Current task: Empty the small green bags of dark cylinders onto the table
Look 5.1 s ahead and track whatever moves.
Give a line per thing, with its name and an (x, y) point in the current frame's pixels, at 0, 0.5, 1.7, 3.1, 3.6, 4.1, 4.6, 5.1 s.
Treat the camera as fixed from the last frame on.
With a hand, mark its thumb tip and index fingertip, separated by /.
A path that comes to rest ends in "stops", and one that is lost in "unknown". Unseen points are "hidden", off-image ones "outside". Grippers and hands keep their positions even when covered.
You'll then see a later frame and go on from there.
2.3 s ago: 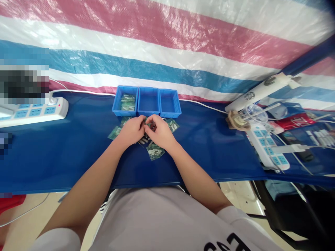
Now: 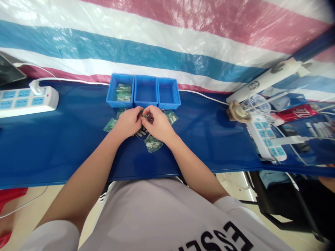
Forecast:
small green bag of cylinders: (146, 115) (146, 116) (147, 107) (145, 105) (145, 106) (145, 105) (146, 103) (145, 100)
left hand: (141, 118)/(145, 116) (141, 118)/(145, 116) (142, 109)/(142, 108) (139, 107)/(137, 107) (141, 108)/(140, 107) (140, 106)/(134, 98) (135, 104)/(139, 103) (137, 105)/(132, 100)
right hand: (143, 119)/(144, 117) (144, 119)/(144, 117) (153, 107)/(154, 103) (151, 105)/(151, 104) (150, 106)/(151, 103) (151, 105)/(151, 104) (156, 100)/(152, 101) (153, 103)/(157, 100)

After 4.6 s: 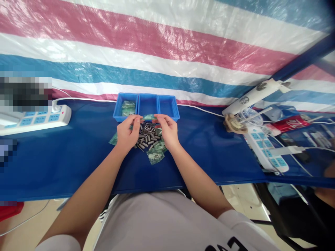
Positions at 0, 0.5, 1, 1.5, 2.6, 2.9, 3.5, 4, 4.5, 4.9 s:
left hand: (139, 119)/(142, 118) (141, 121)/(136, 116) (142, 120)/(141, 120) (139, 121)/(141, 117) (142, 122)/(143, 119) (141, 122)/(143, 120) (145, 125)/(141, 123) (144, 121)/(143, 118) (142, 123)/(143, 120) (144, 123)/(137, 113)
right hand: (157, 115)/(154, 116) (154, 118)/(158, 116) (155, 116)/(154, 117) (155, 118)/(159, 118) (150, 122)/(151, 119) stops

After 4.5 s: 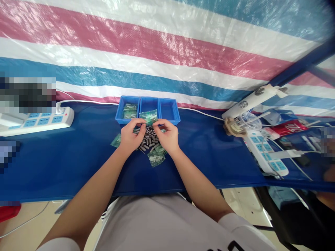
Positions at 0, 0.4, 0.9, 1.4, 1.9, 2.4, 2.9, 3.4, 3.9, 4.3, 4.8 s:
small green bag of cylinders: (149, 117) (149, 118) (139, 113) (130, 109) stops
small green bag of cylinders: hidden hidden hidden (174, 132) (169, 130) (162, 124) (148, 126) (149, 119) (149, 123) (148, 122) (149, 120)
left hand: (145, 125)/(145, 122) (146, 126)/(140, 116) (135, 118)/(128, 110) (125, 117)/(124, 112) (130, 120)/(131, 116) (139, 123)/(142, 119) (143, 123)/(144, 122) (141, 123)/(144, 121) (143, 123)/(140, 116) (143, 122)/(144, 120) (143, 123)/(143, 121)
right hand: (155, 125)/(154, 125) (154, 125)/(159, 121) (154, 123)/(155, 118) (153, 128)/(150, 127) (167, 134)/(173, 127) (160, 127)/(159, 128) (154, 125)/(152, 123) (158, 121)/(154, 119) (154, 123)/(157, 119) (156, 122)/(154, 121) (155, 123)/(157, 124)

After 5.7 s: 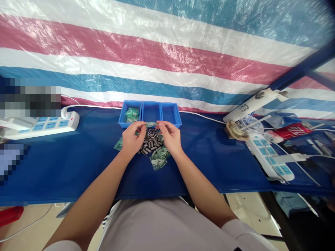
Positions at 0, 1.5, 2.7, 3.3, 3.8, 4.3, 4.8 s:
right hand: (160, 123)/(157, 123) (158, 125)/(157, 125) (157, 126)/(156, 125) (157, 126)/(155, 126) (156, 128)/(154, 127) (153, 132)/(151, 130) (152, 133)/(150, 131)

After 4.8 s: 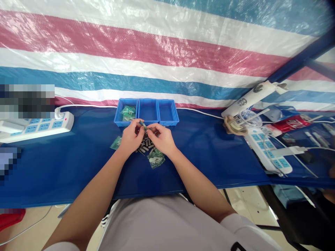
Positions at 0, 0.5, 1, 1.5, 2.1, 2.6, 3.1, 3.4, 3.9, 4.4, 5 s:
right hand: (148, 131)/(146, 129) (148, 132)/(146, 130) (147, 133)/(145, 131) (147, 134)/(144, 133) (150, 127)/(150, 128) (152, 125)/(156, 123) (154, 123)/(154, 123) (155, 121)/(153, 121) (152, 125)/(155, 125) (154, 123)/(159, 121) (151, 125)/(152, 123)

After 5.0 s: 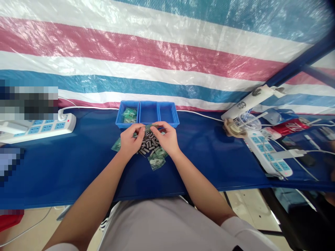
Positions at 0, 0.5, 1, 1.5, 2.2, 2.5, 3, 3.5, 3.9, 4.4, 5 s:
small green bag of cylinders: (149, 128) (148, 121) (148, 127) (148, 127) (148, 121) (150, 127) (151, 128) (131, 115) stops
left hand: (143, 129)/(144, 127) (143, 130)/(143, 128) (146, 131)/(142, 129) (146, 129)/(146, 127) (142, 130)/(143, 126) (145, 131)/(140, 120) (146, 130)/(146, 132) (127, 119)/(128, 119) (126, 119)/(124, 114) (136, 124)/(137, 123) (139, 127)/(143, 125)
right hand: (152, 127)/(153, 125) (157, 129)/(152, 125) (152, 127)/(153, 126) (152, 128)/(151, 126) (153, 127)/(155, 125) (156, 125)/(163, 121) (155, 125)/(158, 121) (154, 126)/(156, 123) (153, 128)/(153, 126) (145, 144)/(141, 141) (151, 169)/(137, 152)

